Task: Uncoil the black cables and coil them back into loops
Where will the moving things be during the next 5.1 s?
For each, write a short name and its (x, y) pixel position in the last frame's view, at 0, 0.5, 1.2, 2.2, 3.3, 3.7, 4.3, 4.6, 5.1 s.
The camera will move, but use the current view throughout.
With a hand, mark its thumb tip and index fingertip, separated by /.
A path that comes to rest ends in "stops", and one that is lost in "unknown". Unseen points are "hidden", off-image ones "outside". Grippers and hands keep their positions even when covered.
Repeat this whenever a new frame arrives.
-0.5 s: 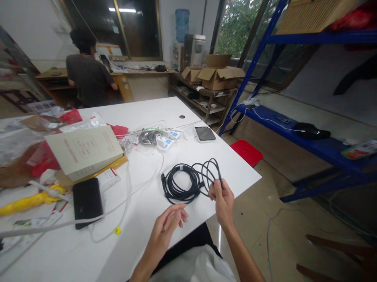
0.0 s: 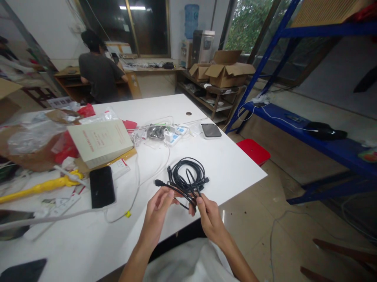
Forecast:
black cable: (184, 190) (188, 184) (199, 185) (166, 198) (187, 176) stops
left hand: (174, 191)/(178, 192) (132, 194)/(136, 196) (143, 193)/(146, 192) (145, 194)/(149, 203) (178, 174)/(176, 164) (183, 178)/(177, 163) (184, 182)/(185, 182) (187, 184)/(185, 184) (176, 174)/(178, 173)
right hand: (197, 199)/(188, 201) (265, 185)/(248, 181) (280, 190)/(265, 183) (169, 226)/(166, 222) (187, 190)/(189, 184) (184, 192)/(190, 185) (182, 197)/(189, 185) (187, 189)/(190, 185) (187, 189)/(192, 179)

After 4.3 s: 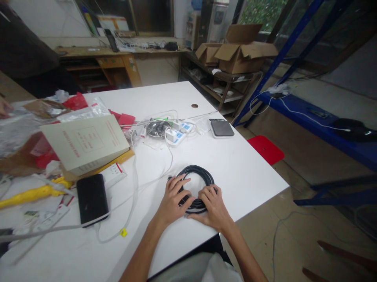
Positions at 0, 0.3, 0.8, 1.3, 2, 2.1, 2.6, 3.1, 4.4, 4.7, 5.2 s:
black cable: (194, 190) (194, 188) (194, 188) (193, 188) (207, 174) (213, 171) (221, 166) stops
black cable: (195, 187) (195, 186) (195, 186) (194, 185) (207, 172) (213, 169) (221, 165) stops
black cable: (195, 189) (195, 188) (195, 187) (194, 187) (207, 174) (213, 170) (221, 167) stops
left hand: (191, 197)/(192, 197) (194, 200)/(192, 200) (181, 188)/(183, 186) (170, 184)/(174, 183) (168, 183)/(172, 183) (167, 182)/(171, 182) (166, 179)/(171, 183) (166, 178)/(170, 183) stops
right hand: (188, 216)/(197, 200) (194, 205)/(198, 201) (194, 207)/(201, 195) (201, 202)/(204, 196) (203, 193)/(208, 186) (209, 187)/(214, 180) (224, 187)/(238, 176) (233, 185)/(241, 179) (233, 186)/(235, 182) (233, 186)/(236, 182) (219, 184)/(225, 173)

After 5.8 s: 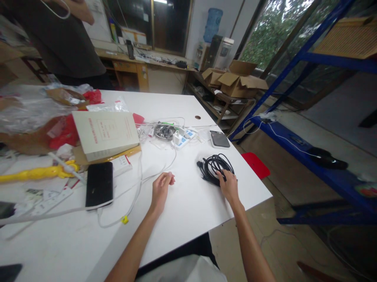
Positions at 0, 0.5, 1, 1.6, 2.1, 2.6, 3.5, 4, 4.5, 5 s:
black cable: (219, 167) (239, 164) (196, 188) (191, 191) (209, 190) (219, 191) (179, 193) (180, 187) (185, 187) (187, 188)
left hand: (172, 173)/(174, 179) (172, 173)/(174, 179) (178, 177)/(184, 182) (170, 173)/(176, 178) (166, 173)/(171, 175) (163, 173)/(169, 175) (173, 175)/(179, 179) (172, 177)/(178, 176) (176, 175)/(181, 180) (178, 181)/(174, 172)
right hand: (218, 172)/(217, 173) (250, 160)/(243, 165) (201, 188)/(194, 192) (208, 194)/(199, 195) (278, 198)/(263, 198) (332, 214)/(309, 212) (183, 212)/(176, 205) (178, 209)/(172, 201) (185, 206)/(179, 201) (192, 206)/(185, 201)

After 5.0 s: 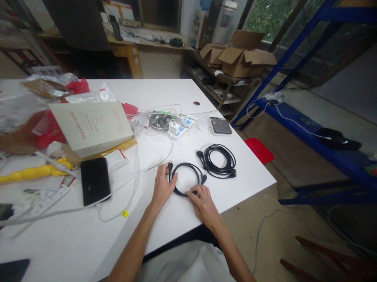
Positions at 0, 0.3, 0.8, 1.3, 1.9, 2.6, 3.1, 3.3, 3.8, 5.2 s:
black cable: (219, 161) (219, 161) (219, 161) (219, 161) (219, 161) (219, 161) (218, 157) (225, 152) (230, 156) (225, 173)
left hand: (176, 173)/(172, 164) (174, 173)/(172, 161) (173, 172)/(175, 165) (170, 175)/(177, 165) (173, 171)/(177, 167) (172, 171)/(175, 167) (171, 171)/(174, 168) (171, 170)/(174, 168) (178, 173)/(180, 170) (168, 169)/(175, 164)
right hand: (192, 197)/(185, 192) (191, 197)/(187, 190) (188, 197)/(193, 185) (188, 196)/(198, 177) (188, 197)/(197, 179) (214, 172)/(216, 164) (219, 161)/(220, 161) (234, 152)/(233, 156) (241, 158)/(239, 165) outside

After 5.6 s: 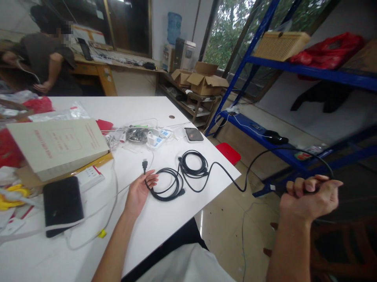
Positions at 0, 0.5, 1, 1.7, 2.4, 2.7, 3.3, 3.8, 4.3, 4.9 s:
black cable: (213, 168) (202, 168) (162, 182) (161, 181) (168, 183) stops
left hand: (147, 175)/(154, 172) (150, 176)/(154, 173) (152, 175)/(159, 174) (142, 178)/(147, 178) (153, 176)/(159, 181) (152, 177)/(158, 184) (154, 176)/(160, 182) (156, 174)/(160, 182) (156, 174)/(159, 173) (161, 179)/(159, 173)
right hand: (337, 177)/(316, 180) (281, 166)/(267, 170) (164, 204)/(158, 201) (176, 194)/(182, 180) (182, 190)/(184, 180) (181, 191)/(184, 178) (180, 192)/(184, 178) (181, 191)/(185, 179) (179, 184)/(183, 172) (180, 184)/(182, 173)

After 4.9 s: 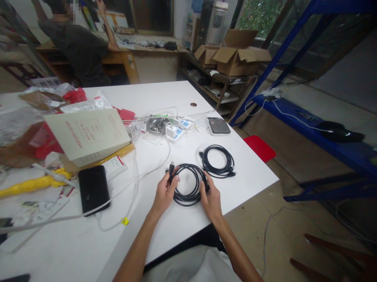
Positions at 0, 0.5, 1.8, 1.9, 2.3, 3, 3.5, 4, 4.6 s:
left hand: (180, 178)/(178, 170) (174, 176)/(173, 173) (171, 173)/(171, 167) (170, 173)/(171, 167) (169, 172)/(169, 168) (168, 173)/(167, 168) (170, 174)/(170, 169) (171, 174)/(170, 170) (173, 175)/(172, 172)
right hand: (201, 184)/(203, 172) (197, 179)/(197, 169) (208, 173)/(212, 164) (210, 172)/(212, 166) stops

